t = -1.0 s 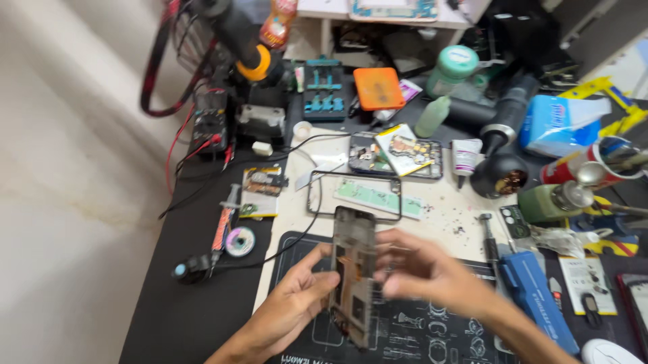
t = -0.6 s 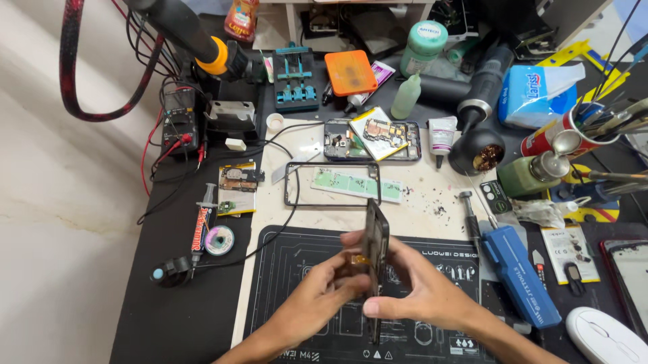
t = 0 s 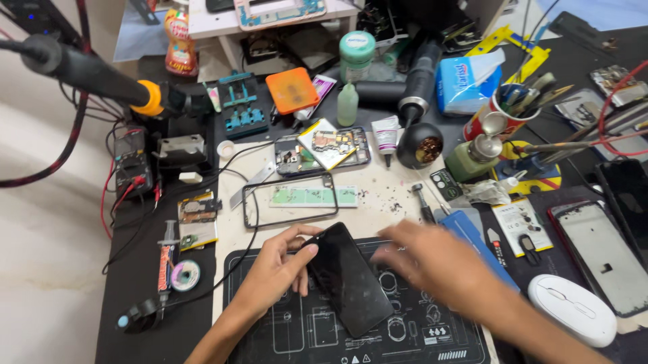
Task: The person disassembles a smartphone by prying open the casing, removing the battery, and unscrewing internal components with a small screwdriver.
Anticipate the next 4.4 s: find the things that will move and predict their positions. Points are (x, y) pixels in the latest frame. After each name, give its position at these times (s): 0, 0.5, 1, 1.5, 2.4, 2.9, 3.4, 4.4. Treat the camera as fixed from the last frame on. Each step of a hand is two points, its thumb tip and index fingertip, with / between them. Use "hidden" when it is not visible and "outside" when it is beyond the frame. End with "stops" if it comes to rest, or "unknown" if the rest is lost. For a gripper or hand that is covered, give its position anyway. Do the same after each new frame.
black smartphone screen assembly: (347, 279) (349, 280) (355, 287) (348, 285) (309, 274) (306, 279) (311, 306) (315, 298)
thin dark phone back cover with camera holes: (447, 186) (446, 185) (441, 192) (461, 181) (401, 279) (424, 237) (413, 274) (407, 279)
left hand: (316, 248)/(324, 234) (317, 244)/(321, 241) (339, 263)/(335, 255) (330, 262)/(327, 257) (298, 262)/(293, 255) (293, 246)/(302, 226) (300, 268)/(313, 250) (311, 272)/(320, 255)
right hand: (384, 255)/(385, 226) (450, 206)/(465, 191) (448, 205)/(457, 187) (466, 183)/(472, 174) (412, 299)/(412, 285) (398, 256)/(385, 244) (360, 264)/(363, 254) (353, 269)/(358, 257)

